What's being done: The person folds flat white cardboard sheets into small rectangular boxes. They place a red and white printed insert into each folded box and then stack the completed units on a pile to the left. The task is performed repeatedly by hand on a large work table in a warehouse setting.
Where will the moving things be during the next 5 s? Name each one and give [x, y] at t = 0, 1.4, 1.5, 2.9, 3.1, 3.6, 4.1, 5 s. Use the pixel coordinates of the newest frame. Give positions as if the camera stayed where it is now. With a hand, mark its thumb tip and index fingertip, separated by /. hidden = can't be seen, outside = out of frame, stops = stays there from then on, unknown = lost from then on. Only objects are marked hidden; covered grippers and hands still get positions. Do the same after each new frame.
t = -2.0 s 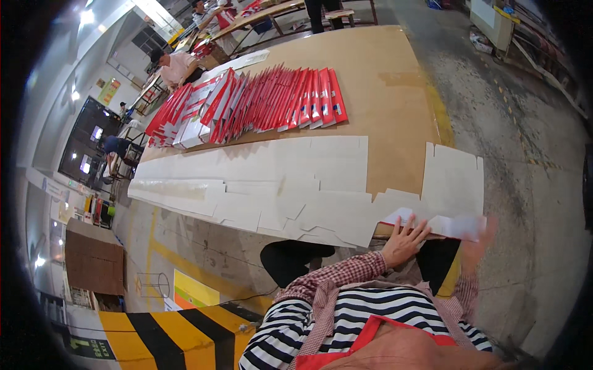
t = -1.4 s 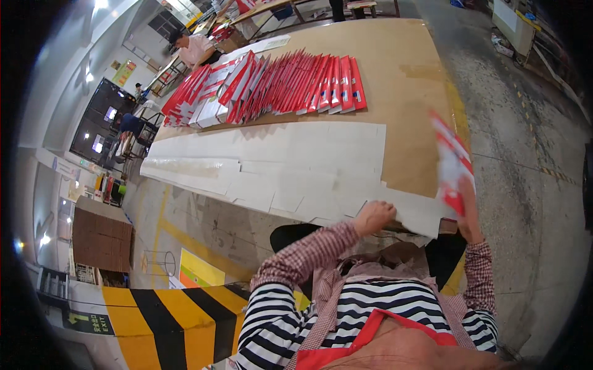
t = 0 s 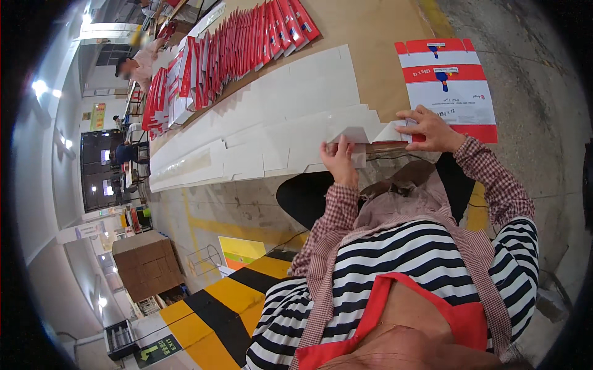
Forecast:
red and white cardboard carton: [428, 105] [447, 96] [448, 95] [305, 14] stops
red and white cardboard carton: hidden [309, 135] [309, 135] [420, 108] [422, 106] [431, 102] [430, 102] [408, 92]
left hand: [340, 138]/[330, 137] [414, 125]/[412, 101] [414, 123]/[413, 100] [438, 156]/[445, 131] [414, 148]/[423, 132] [422, 152]/[425, 124] [427, 153]/[428, 126] [374, 126]/[369, 116]
right hand: [409, 150]/[401, 130] [487, 136]/[487, 125] [481, 135]/[480, 123] [478, 145]/[480, 129] [481, 150]/[484, 133] [443, 144]/[441, 122] [471, 135]/[481, 116] [427, 135]/[428, 102]

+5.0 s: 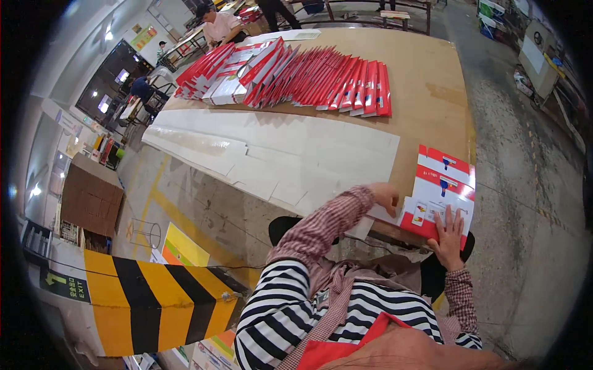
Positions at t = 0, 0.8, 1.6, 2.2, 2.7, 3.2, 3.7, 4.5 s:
red and white cardboard carton: [431, 199] [444, 219] [448, 221] [449, 219] [461, 220] [458, 219] [470, 210] [398, 90]
left hand: [390, 212]/[390, 202] [375, 227]/[379, 210] [359, 214]/[338, 205] [372, 215]/[369, 211] [413, 248]/[421, 205] [415, 243]/[423, 211] [427, 230]/[436, 212] [367, 233]/[372, 219]
right hand: [428, 238]/[442, 214] [410, 243]/[410, 228] [412, 242]/[411, 228] [410, 243]/[409, 229] [432, 254]/[436, 230] [425, 257]/[431, 235] [458, 249]/[464, 240] [400, 96]/[403, 87]

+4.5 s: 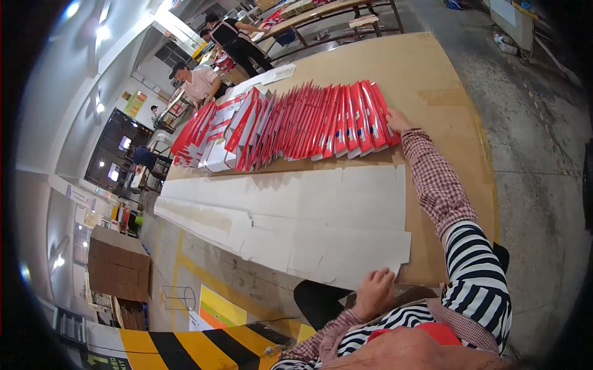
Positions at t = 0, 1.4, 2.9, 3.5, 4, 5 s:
red and white cardboard carton: [343, 254] [460, 246] [450, 233] [467, 247] [477, 251] [484, 243]
left hand: [393, 286]/[394, 272] [430, 275]/[435, 253] [399, 253]/[392, 241] [389, 282]/[384, 262] [400, 268]/[390, 260] [446, 278]/[447, 247]
right hand: [390, 119]/[390, 107] [470, 279]/[471, 259] [461, 265]/[468, 246] [439, 289]/[434, 268] [435, 292]/[432, 269] [458, 284]/[466, 257]

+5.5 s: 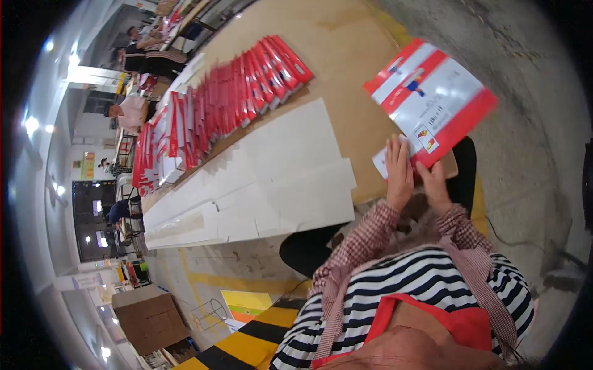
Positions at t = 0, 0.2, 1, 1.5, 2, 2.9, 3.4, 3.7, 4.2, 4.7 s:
red and white cardboard carton: [428, 104] [375, 92] [296, 58] stops
red and white cardboard carton: [296, 199] [296, 199] [327, 163] [409, 140] [419, 142] [460, 144] [404, 132] [404, 132] [414, 142] [417, 140]
left hand: [406, 163]/[401, 140] [373, 188]/[355, 167] [396, 193]/[394, 172] [405, 185]/[403, 166] [389, 185]/[376, 167] [453, 225]/[455, 176] [381, 177]/[371, 175] [359, 188]/[350, 178] [346, 203]/[325, 187] [338, 193]/[320, 194]
right hand: [422, 157]/[431, 136] [431, 86]/[419, 66] [401, 162]/[381, 141] [466, 157]/[466, 138] [433, 190]/[426, 162] [464, 164]/[475, 140] [427, 170]/[421, 140] [409, 179]/[405, 161] [405, 199]/[395, 181] [404, 201]/[394, 182]

